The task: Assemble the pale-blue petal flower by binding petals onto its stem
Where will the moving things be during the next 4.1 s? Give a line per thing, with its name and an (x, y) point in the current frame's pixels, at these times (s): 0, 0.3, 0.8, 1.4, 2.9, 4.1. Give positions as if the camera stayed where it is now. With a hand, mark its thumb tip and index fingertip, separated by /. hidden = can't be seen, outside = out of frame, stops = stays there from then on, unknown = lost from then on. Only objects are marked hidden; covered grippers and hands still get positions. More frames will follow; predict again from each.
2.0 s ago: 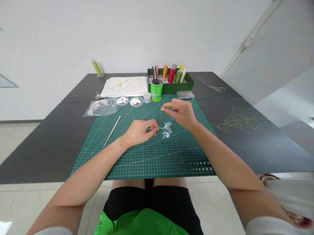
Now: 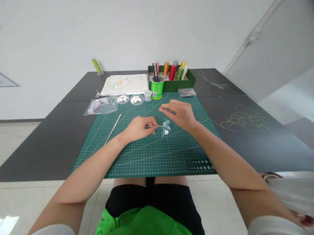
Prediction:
pale-blue petal flower with stem: (165, 128) (168, 130) (155, 106) (150, 106) (155, 105) (169, 122)
left hand: (156, 127)/(156, 129) (158, 129)/(157, 131) (149, 111)/(147, 113) (144, 110)/(144, 111) (145, 109)/(145, 110) (159, 124)/(159, 123)
right hand: (161, 109)/(159, 111) (161, 109)/(160, 111) (154, 117)/(155, 119) (153, 122)/(151, 124) (151, 120)/(151, 122) (163, 106)/(162, 107)

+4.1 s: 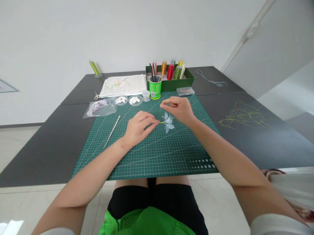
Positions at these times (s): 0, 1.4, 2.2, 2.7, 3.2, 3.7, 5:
pale-blue petal flower with stem: (168, 122) (155, 107) (169, 122) (155, 104) (151, 102) (161, 116) (151, 102)
left hand: (157, 124)/(158, 123) (147, 113)/(147, 113) (158, 124)/(158, 124) (145, 110)/(143, 112) (142, 109)/(142, 109) (151, 118)/(153, 118) (142, 108)/(141, 108)
right hand: (161, 106)/(160, 107) (155, 115)/(154, 118) (160, 109)/(161, 110) (153, 118)/(153, 120) (153, 121)/(151, 123) (159, 112)/(157, 114) (152, 122)/(150, 125)

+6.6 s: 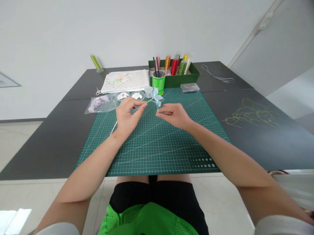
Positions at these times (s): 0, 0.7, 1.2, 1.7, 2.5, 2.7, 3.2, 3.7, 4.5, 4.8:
pale-blue petal flower with stem: (155, 97) (158, 105) (166, 117) (171, 121) (151, 98) (154, 102) (169, 119) (173, 121) (154, 100) (157, 105)
left hand: (146, 104)/(146, 106) (149, 110)/(149, 111) (158, 118)/(157, 118) (161, 122)/(161, 122) (143, 103)/(142, 105) (146, 105)/(145, 107) (159, 120)/(158, 120) (162, 123)/(162, 123) (145, 104)/(145, 105) (150, 109)/(148, 110)
right hand: (157, 114)/(157, 117) (158, 113)/(157, 117) (164, 105)/(162, 109) (166, 103)/(165, 106) (153, 120)/(153, 121) (156, 114)/(156, 116) (166, 103)/(165, 106) (164, 104)/(164, 106) (152, 120)/(151, 122) (156, 116)/(156, 119)

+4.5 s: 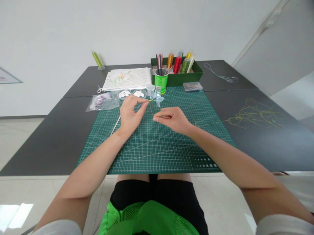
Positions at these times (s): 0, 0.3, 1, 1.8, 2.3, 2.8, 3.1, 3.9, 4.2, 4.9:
pale-blue petal flower with stem: (157, 99) (159, 103) (178, 120) (160, 100) (165, 114) (176, 121) (176, 120) (177, 122) (177, 121) (160, 98)
left hand: (147, 102)/(147, 103) (152, 107)/(151, 109) (165, 121)/(165, 121) (148, 103)/(148, 105) (156, 112)/(157, 113) (164, 121)/(163, 122) (163, 121)/(163, 122) (165, 123)/(164, 126) (164, 122)/(163, 123) (148, 103)/(148, 106)
right hand: (154, 119)/(154, 120) (159, 114)/(158, 118) (168, 101)/(168, 104) (156, 121)/(153, 124) (166, 107)/(162, 108) (167, 102)/(167, 104) (167, 103)/(167, 105) (167, 103)/(168, 105) (165, 109)/(166, 110) (157, 117)/(157, 117)

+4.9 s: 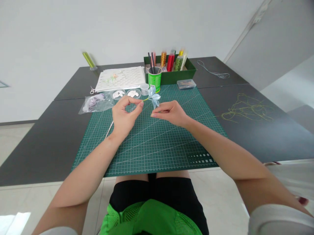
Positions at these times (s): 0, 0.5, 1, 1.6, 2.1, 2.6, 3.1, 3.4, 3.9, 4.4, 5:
pale-blue petal flower with stem: (153, 97) (160, 112) (170, 120) (156, 100) (156, 105) (173, 123) (149, 92) (147, 93) (167, 122) (171, 117) (149, 93)
left hand: (142, 102)/(142, 105) (150, 111)/(150, 113) (158, 120)/(158, 121) (145, 105)/(145, 108) (148, 109)/(147, 111) (161, 122)/(159, 124) (142, 103)/(141, 106) (141, 102)/(140, 104) (156, 123)/(155, 124) (158, 121)/(157, 122) (144, 103)/(143, 101)
right hand: (151, 116)/(152, 117) (158, 105)/(158, 109) (160, 103)/(161, 104) (154, 113)/(154, 115) (156, 112)/(154, 115) (160, 102)/(161, 104) (154, 110)/(156, 113) (153, 114)/(153, 118) (158, 107)/(158, 111) (159, 108)/(160, 111) (155, 115)/(152, 120)

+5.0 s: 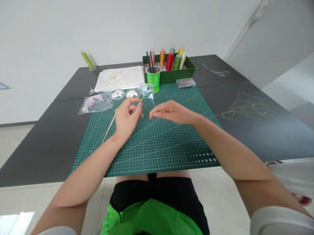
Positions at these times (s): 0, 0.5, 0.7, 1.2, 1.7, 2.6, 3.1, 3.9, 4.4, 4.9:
pale-blue petal flower with stem: (147, 93) (149, 96) (149, 96) (148, 96) (163, 117) (159, 103) (143, 91) (170, 123) (172, 122) (172, 121)
left hand: (142, 104)/(141, 101) (144, 104)/(144, 106) (144, 104)/(144, 106) (144, 104)/(143, 106) (154, 117)/(152, 121) (148, 109)/(147, 113) (135, 100)/(134, 97) (159, 124)/(157, 125) (160, 123)/(158, 126) (162, 124)/(160, 129)
right hand: (153, 115)/(151, 120) (157, 107)/(147, 98) (149, 113)/(139, 107) (152, 110)/(147, 113) (156, 106)/(150, 107) (155, 114)/(153, 115) (153, 124)/(151, 125) (160, 98)/(156, 102) (160, 96)/(156, 99) (163, 100)/(158, 102)

